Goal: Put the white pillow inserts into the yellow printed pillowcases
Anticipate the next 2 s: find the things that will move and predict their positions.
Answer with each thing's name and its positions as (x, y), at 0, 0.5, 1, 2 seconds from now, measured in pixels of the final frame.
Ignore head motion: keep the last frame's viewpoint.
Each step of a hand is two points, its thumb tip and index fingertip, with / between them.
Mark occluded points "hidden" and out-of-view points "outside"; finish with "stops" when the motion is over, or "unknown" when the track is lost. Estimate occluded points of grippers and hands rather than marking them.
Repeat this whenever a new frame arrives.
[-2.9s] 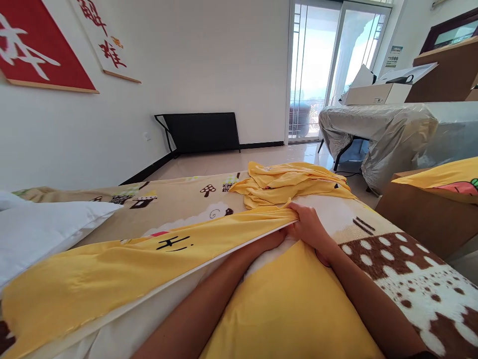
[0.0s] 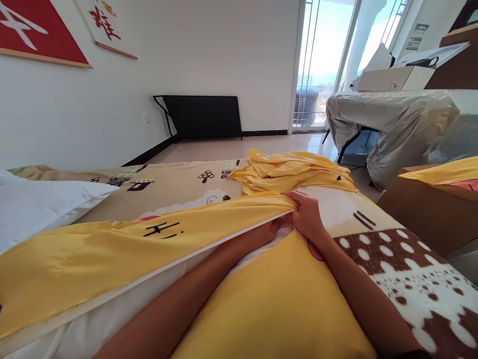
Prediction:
white pillow insert: (142, 296) (143, 295) (132, 306) (130, 309)
left hand: (285, 217)/(294, 209) (284, 231)/(293, 230) (292, 236)/(303, 229) (279, 217)/(280, 203)

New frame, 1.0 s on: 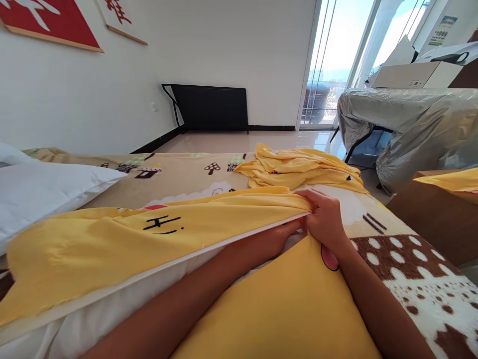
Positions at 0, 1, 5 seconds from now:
yellow pillowcase printed with Hi: (202, 267) (202, 269) (201, 246)
white pillow insert: (138, 297) (136, 298) (160, 282)
left hand: (303, 236)/(315, 229) (289, 215)/(289, 200) (277, 217)/(285, 212)

